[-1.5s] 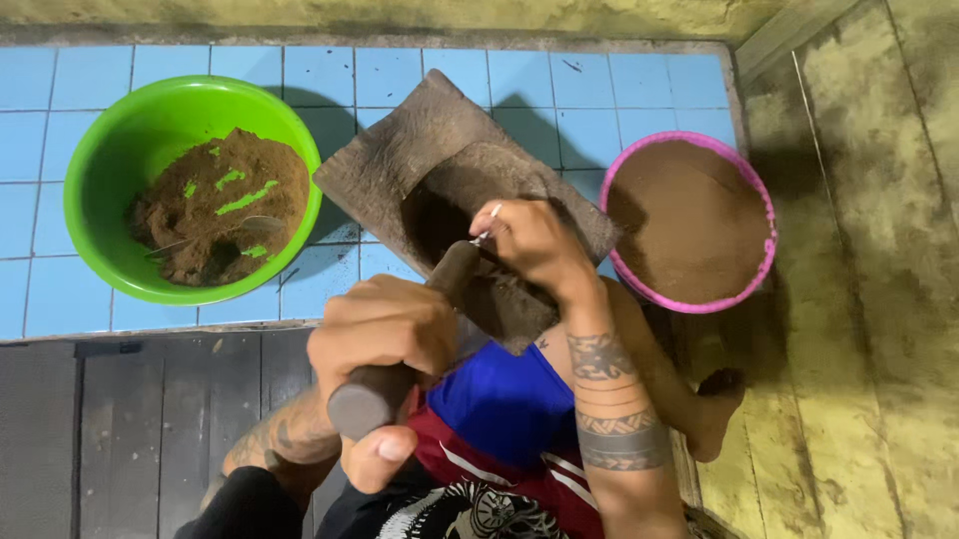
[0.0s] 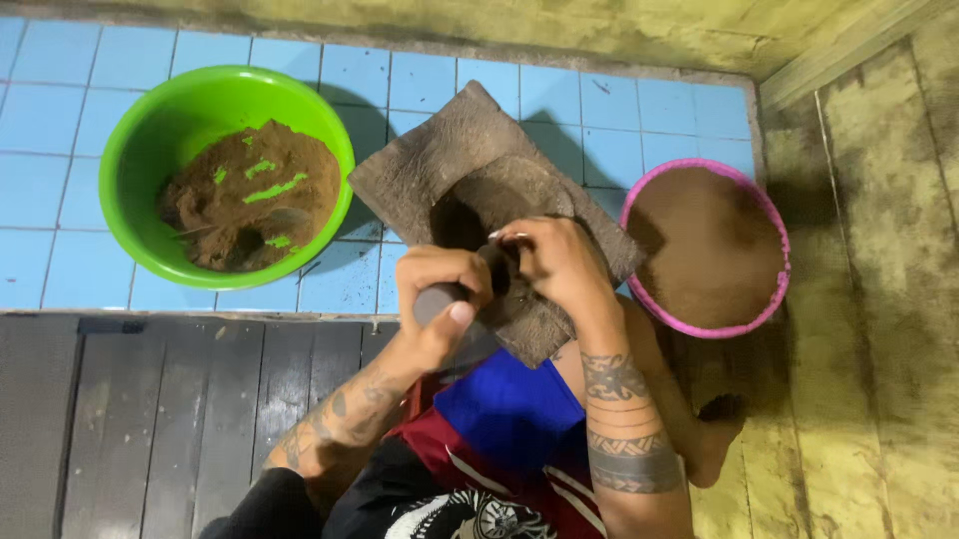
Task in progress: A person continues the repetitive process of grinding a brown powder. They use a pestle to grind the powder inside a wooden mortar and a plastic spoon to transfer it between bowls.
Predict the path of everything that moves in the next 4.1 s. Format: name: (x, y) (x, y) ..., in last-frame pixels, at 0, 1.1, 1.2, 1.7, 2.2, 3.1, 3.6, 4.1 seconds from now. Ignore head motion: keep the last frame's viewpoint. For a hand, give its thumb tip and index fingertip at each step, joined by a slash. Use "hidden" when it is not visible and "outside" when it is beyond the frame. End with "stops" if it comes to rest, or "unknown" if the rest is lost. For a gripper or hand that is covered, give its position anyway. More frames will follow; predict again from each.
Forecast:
dark wooden pestle: (465, 284) (502, 308) (507, 283) (506, 296) (505, 268) (492, 262) (476, 298) (489, 282)
small white plastic spoon: (502, 237) (519, 235) (522, 222) (516, 232) (526, 201) (521, 196) (510, 228) (510, 218)
left hand: (475, 313)/(468, 313) (498, 409)/(485, 383) (524, 347)/(508, 341) (536, 334)/(510, 332) (531, 321)/(512, 312) (504, 298)/(493, 301) (482, 414)/(470, 396) (523, 324)/(499, 321)
right hand: (520, 247)/(498, 241) (514, 219)/(504, 242) (523, 200)/(513, 218) (518, 235)/(503, 243) (533, 196)/(522, 195) (538, 192)/(522, 195) (507, 217)/(509, 230) (513, 220)/(499, 227)

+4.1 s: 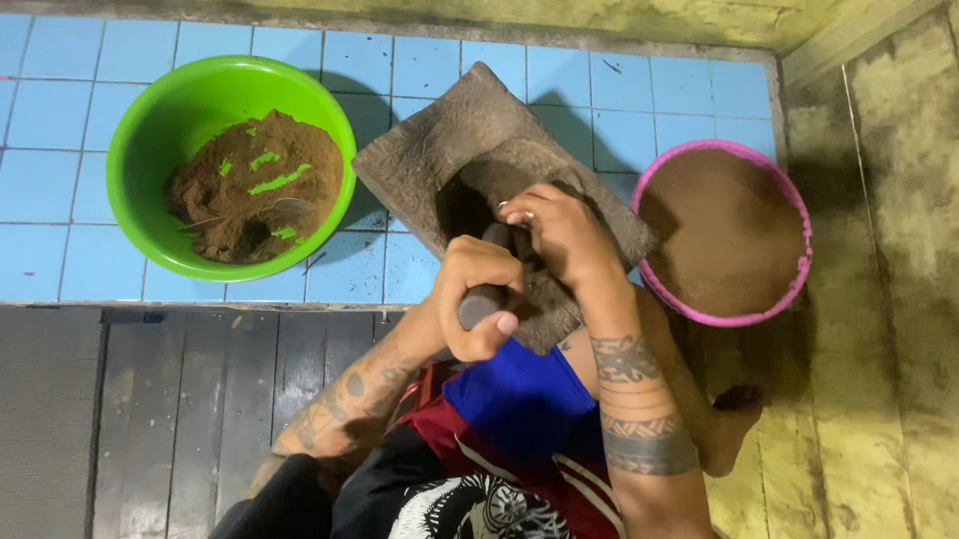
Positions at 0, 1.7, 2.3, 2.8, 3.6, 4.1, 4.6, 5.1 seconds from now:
dark wooden pestle: (489, 275) (494, 287) (466, 244) (494, 279) (504, 288) (483, 255) (482, 282) (504, 274)
left hand: (523, 318)/(500, 315) (527, 304)/(508, 303) (492, 282)/(482, 294) (524, 307)/(492, 312) (543, 317)/(519, 321) (507, 298)/(496, 306) (531, 325)/(502, 332) (549, 307)/(522, 310)

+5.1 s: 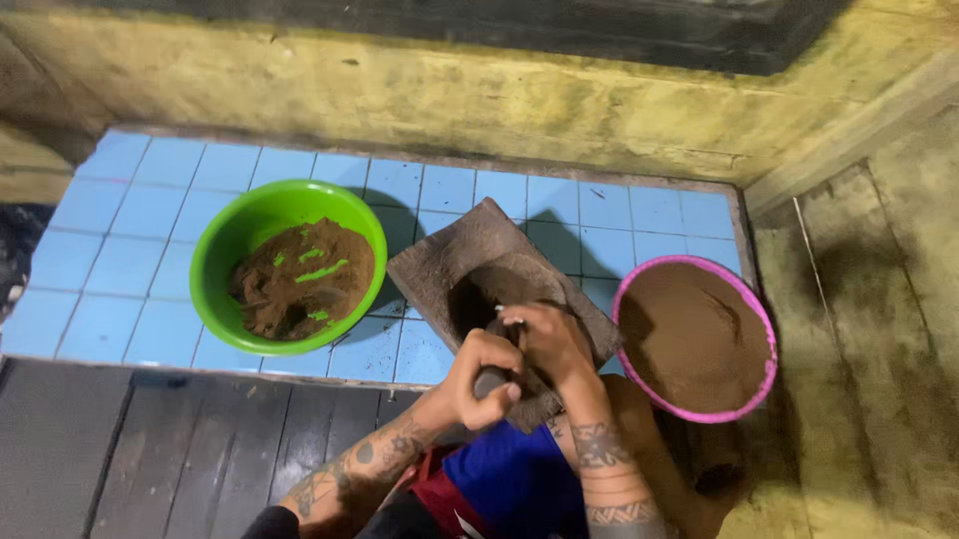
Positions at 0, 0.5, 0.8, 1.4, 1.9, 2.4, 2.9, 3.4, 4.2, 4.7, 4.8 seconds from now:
dark wooden pestle: (494, 364) (485, 354) (487, 362) (500, 343) (485, 375) (496, 351) (483, 343) (486, 353) (491, 368) stops
left hand: (526, 391)/(508, 393) (507, 387)/(496, 392) (505, 384)/(495, 392) (529, 357)/(511, 367) (514, 372)/(496, 398) (497, 369)/(489, 385) (492, 352)/(486, 372) (507, 359)/(491, 380) (523, 381)/(495, 390) (511, 380)/(498, 386) (514, 371)/(498, 383)

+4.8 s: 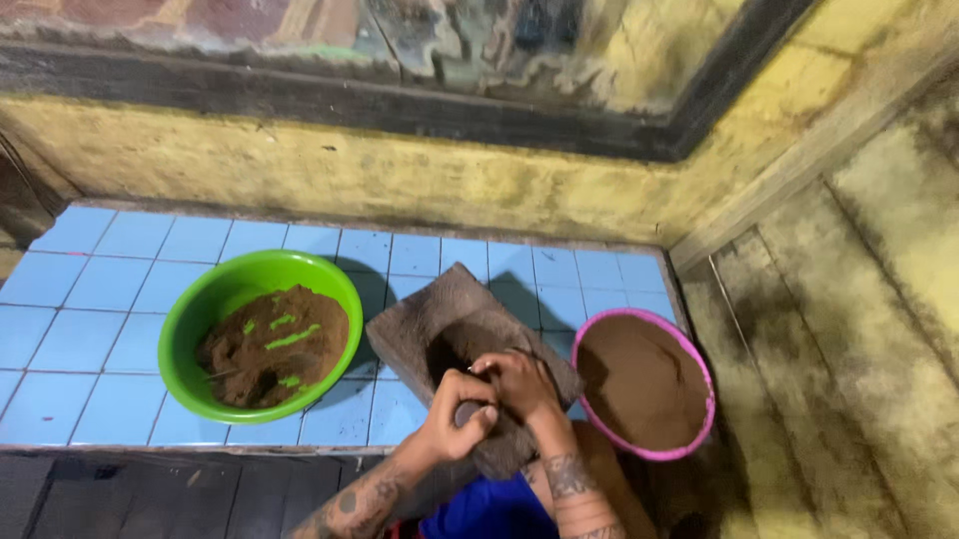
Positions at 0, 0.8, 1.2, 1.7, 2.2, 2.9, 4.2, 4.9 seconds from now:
left hand: (495, 409)/(480, 423) (500, 425)/(477, 437) (489, 401)/(470, 412) (496, 415)/(478, 429) (503, 418)/(474, 428) (502, 428)/(482, 437) (527, 429)/(495, 443) (511, 430)/(493, 442)
right hand: (484, 370)/(473, 375) (484, 355)/(477, 358) (493, 354)/(481, 353) (493, 355)/(480, 352) (489, 356)/(482, 369) stops

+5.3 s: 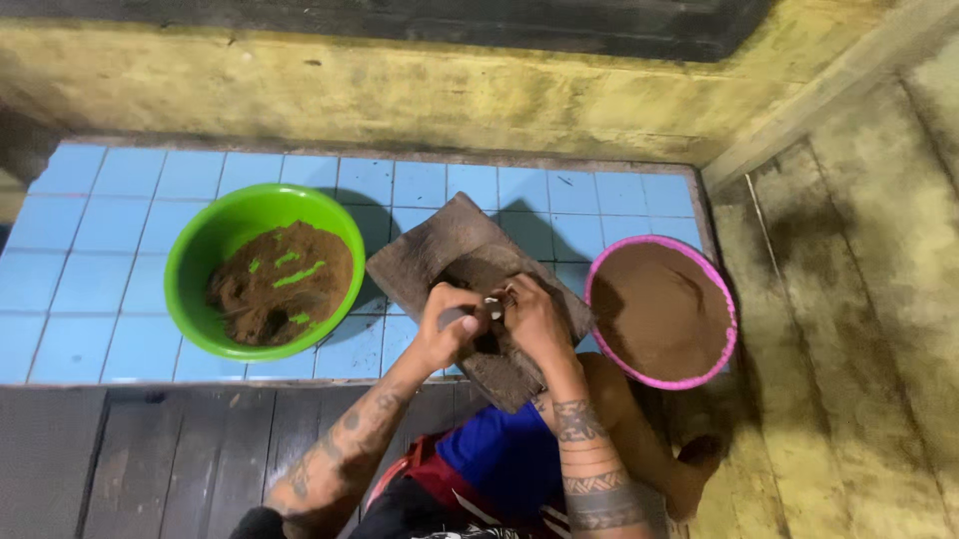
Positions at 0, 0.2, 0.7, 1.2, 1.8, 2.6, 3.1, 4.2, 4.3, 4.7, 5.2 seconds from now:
dark wooden pestle: (463, 320) (482, 347) (499, 338) (487, 360) (471, 348) (469, 353) (471, 344) (464, 353) (460, 347) (467, 334) (488, 332)
small white plastic spoon: (493, 302) (497, 285) (498, 297) (490, 313) (489, 303) (488, 314) (484, 304) (490, 310) (493, 305) (485, 297) (507, 282)
left hand: (482, 324)/(476, 337) (514, 354)/(509, 352) (533, 358)/(521, 361) (515, 375)/(496, 384) (488, 388)/(478, 382) (492, 371)/(477, 385) (482, 365)/(475, 374) (488, 369)/(469, 385) (488, 367)/(470, 383) (498, 356)/(481, 367) (518, 349)/(497, 353)
right hand: (497, 292)/(496, 297) (504, 291)/(489, 288) (483, 313)/(492, 303) (481, 318)/(477, 320) (489, 299)/(485, 302) (485, 311)/(478, 319) (502, 315)/(478, 305) (491, 307)/(480, 319) (500, 293)/(488, 307) (503, 311)/(485, 309) (520, 300)/(496, 290)

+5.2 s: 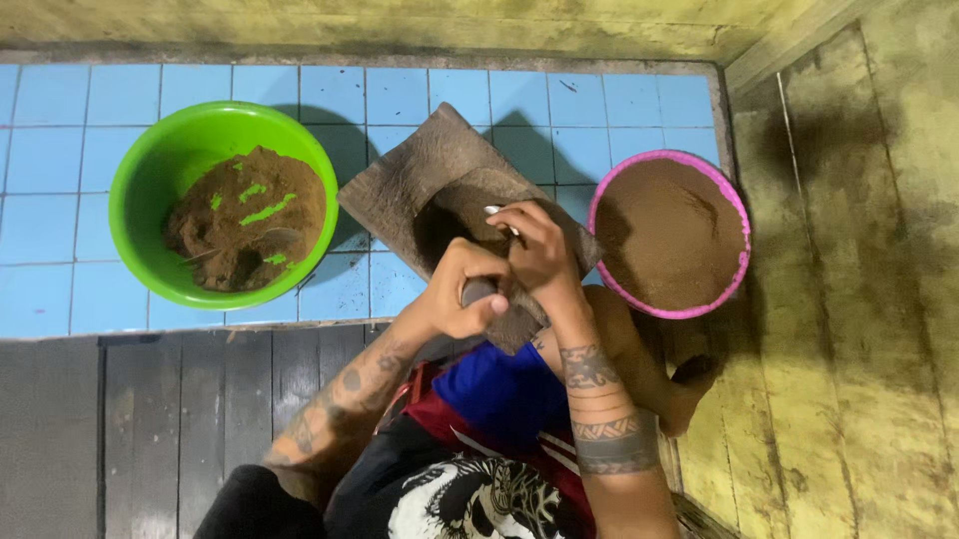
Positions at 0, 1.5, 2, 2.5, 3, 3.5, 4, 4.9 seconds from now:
dark wooden pestle: (479, 284) (446, 316) (477, 321) (440, 280) (431, 310) (427, 296) (433, 303) (459, 282)
small white plastic spoon: (502, 217) (487, 249) (472, 254) (489, 225) (482, 255) (488, 230) (481, 240) (483, 237)
left hand: (515, 305)/(491, 306) (458, 359)/(454, 363) (510, 335)/(484, 338) (454, 285)/(455, 298) (447, 314)/(443, 333) (428, 305)/(438, 317) (449, 307)/(452, 320) (474, 309)/(468, 314)
right hand: (518, 237)/(489, 226) (494, 239)/(483, 248) (481, 255)/(469, 256) (497, 236)/(482, 229) (488, 261)/(483, 250) (500, 251)/(478, 241) (495, 239)/(477, 242) (497, 244)/(480, 243)

